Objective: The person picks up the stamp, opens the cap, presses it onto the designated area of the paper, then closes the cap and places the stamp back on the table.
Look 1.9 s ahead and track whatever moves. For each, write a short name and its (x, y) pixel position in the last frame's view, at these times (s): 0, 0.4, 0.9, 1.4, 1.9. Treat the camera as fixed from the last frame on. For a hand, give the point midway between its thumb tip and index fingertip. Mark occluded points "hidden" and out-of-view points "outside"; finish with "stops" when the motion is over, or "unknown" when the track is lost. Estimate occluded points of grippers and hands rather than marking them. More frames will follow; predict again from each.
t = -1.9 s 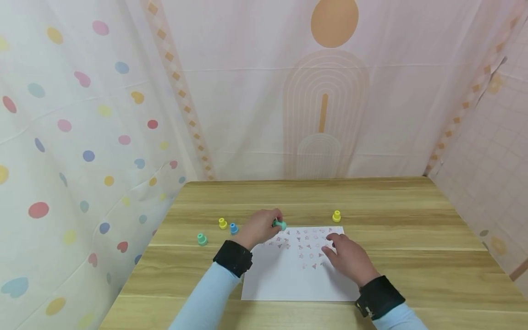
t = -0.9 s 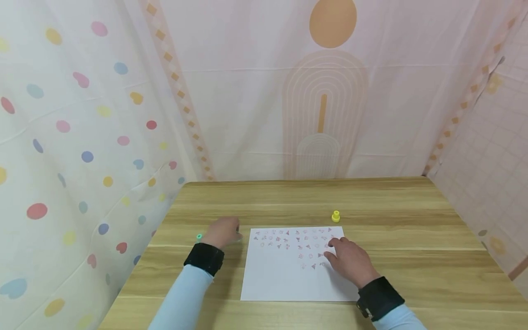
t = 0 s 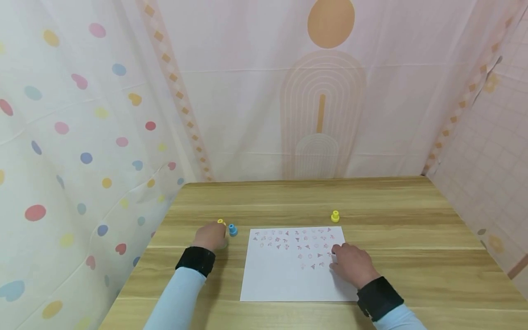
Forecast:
left hand: (212, 239) (214, 235) (240, 230) (274, 227) (299, 221)

